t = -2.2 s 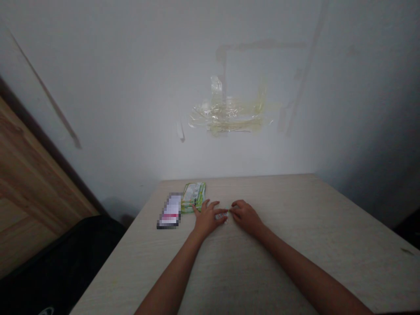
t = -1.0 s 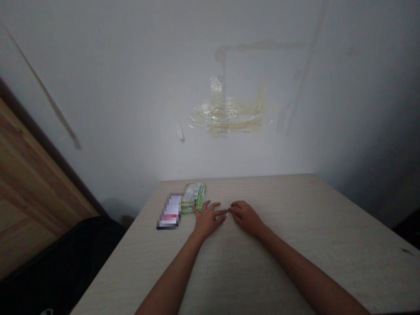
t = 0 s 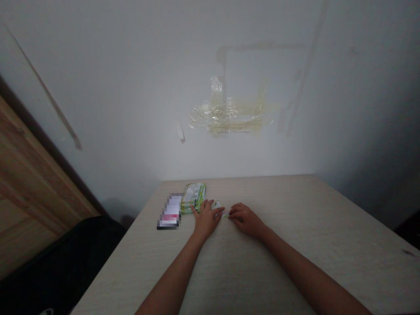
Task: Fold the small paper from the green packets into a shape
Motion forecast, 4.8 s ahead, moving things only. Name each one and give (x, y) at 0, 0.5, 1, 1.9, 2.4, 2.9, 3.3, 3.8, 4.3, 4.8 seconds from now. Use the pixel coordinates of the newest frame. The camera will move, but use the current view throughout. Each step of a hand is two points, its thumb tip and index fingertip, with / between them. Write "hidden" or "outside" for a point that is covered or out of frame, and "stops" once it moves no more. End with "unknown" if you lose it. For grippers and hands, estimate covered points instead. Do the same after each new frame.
small white and green paper: (218, 208) (222, 208) (227, 209) stops
left hand: (222, 214)/(224, 208) (225, 215)/(224, 209) (222, 216)/(221, 208) (219, 214)/(219, 213) (225, 219)/(224, 213) stops
right hand: (233, 219)/(227, 220) (234, 217)/(226, 214) (234, 218)/(227, 217) (236, 213)/(233, 211) (240, 213)/(236, 212) stops

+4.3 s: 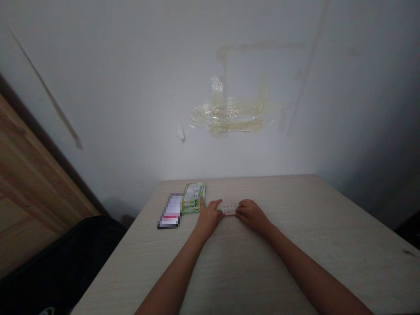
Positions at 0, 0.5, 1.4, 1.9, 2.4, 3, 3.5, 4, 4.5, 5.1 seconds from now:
right hand: (237, 214)/(236, 214) (237, 212)/(236, 213) (234, 210)/(233, 210) (233, 210)/(233, 209) (234, 209)/(234, 208) (239, 208)/(235, 205) (236, 212)/(234, 212) (236, 213)/(233, 213) (234, 211)/(231, 211) (234, 207)/(231, 207)

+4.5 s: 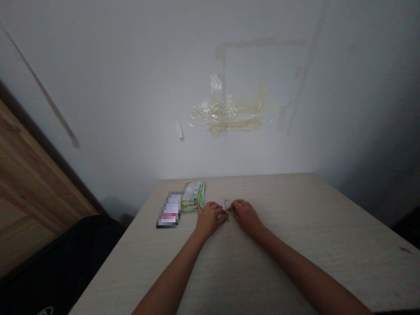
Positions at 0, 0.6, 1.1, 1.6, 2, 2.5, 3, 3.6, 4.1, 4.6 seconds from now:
right hand: (233, 210)/(231, 209) (233, 206)/(230, 206) (233, 206)/(230, 204) (234, 204)/(230, 203) (234, 206)/(233, 205) (234, 210)/(231, 210) (235, 216)/(232, 217) stops

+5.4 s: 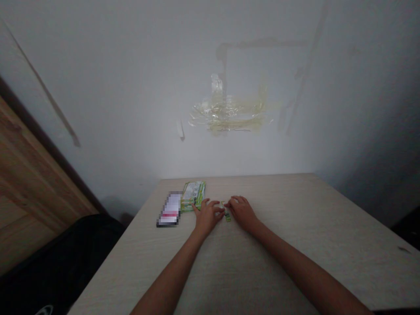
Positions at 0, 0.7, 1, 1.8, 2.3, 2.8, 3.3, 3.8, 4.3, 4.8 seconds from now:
right hand: (229, 206)/(228, 206) (230, 205)/(229, 204) (231, 205)/(229, 205) (231, 205)/(228, 204) (232, 205)/(229, 204) (233, 204)/(229, 203) (230, 205)/(230, 205) (233, 210)/(230, 210) (234, 208)/(232, 208) (235, 212)/(232, 211)

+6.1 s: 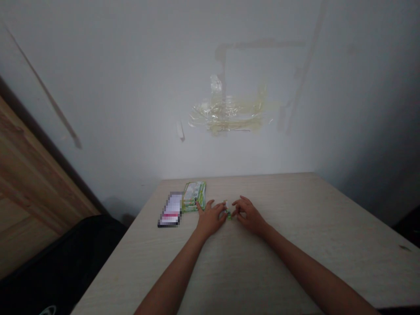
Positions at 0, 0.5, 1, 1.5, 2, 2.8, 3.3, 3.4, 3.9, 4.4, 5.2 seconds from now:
right hand: (239, 214)/(234, 213) (236, 212)/(234, 212) (233, 205)/(231, 206) (234, 204)/(228, 202) (233, 205)/(231, 204) (234, 213)/(232, 213) (237, 218)/(235, 219) (237, 219)/(235, 220) (238, 213)/(234, 213) (232, 213)/(231, 206) (236, 211)/(232, 205)

